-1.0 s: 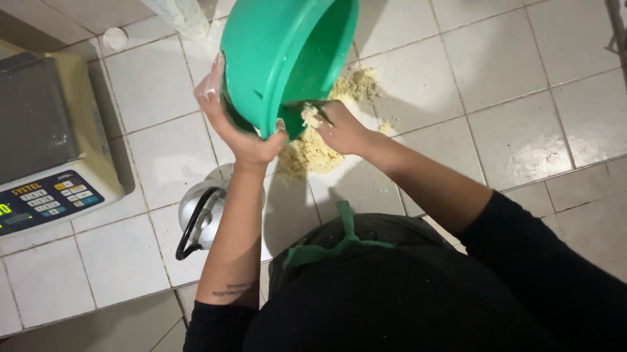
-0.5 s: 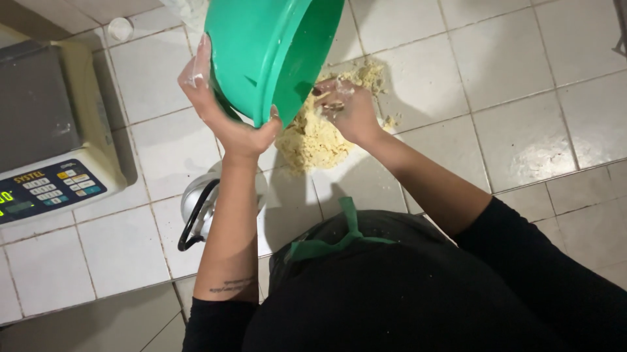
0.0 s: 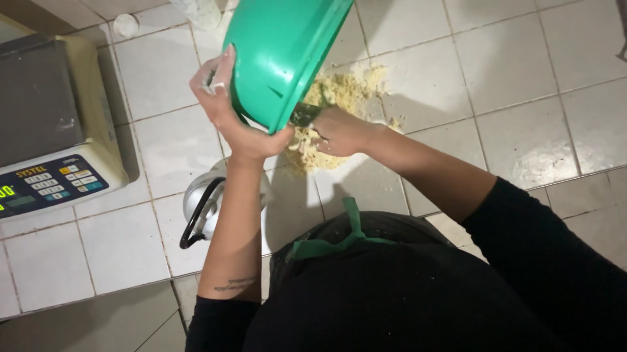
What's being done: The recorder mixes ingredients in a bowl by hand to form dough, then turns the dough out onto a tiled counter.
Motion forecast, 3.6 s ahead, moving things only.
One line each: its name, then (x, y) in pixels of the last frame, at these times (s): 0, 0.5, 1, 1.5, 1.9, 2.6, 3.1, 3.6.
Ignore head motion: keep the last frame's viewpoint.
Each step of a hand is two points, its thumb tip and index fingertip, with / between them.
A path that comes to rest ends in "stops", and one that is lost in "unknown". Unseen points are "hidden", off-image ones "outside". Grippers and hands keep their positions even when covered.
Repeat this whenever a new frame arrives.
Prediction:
green plastic bowl: (284, 57) (278, 62) (275, 64) (307, 92) (314, 73) (320, 40) (328, 39) (288, 36)
crumbly yellow dough: (323, 122) (339, 136) stops
left hand: (282, 115)/(230, 52) (270, 114)/(197, 71) (257, 105)/(202, 58) (257, 80)/(260, 53) (260, 84)/(263, 39) (311, 114)/(273, 39) (320, 119)/(289, 62) (295, 111)/(233, 66)
right hand: (316, 141)/(309, 122) (309, 150)/(298, 125) (318, 146)/(299, 105) (373, 124)/(330, 78) (372, 154)/(358, 90) (289, 67)/(286, 44) (292, 95)/(281, 79) (327, 83)/(314, 58)

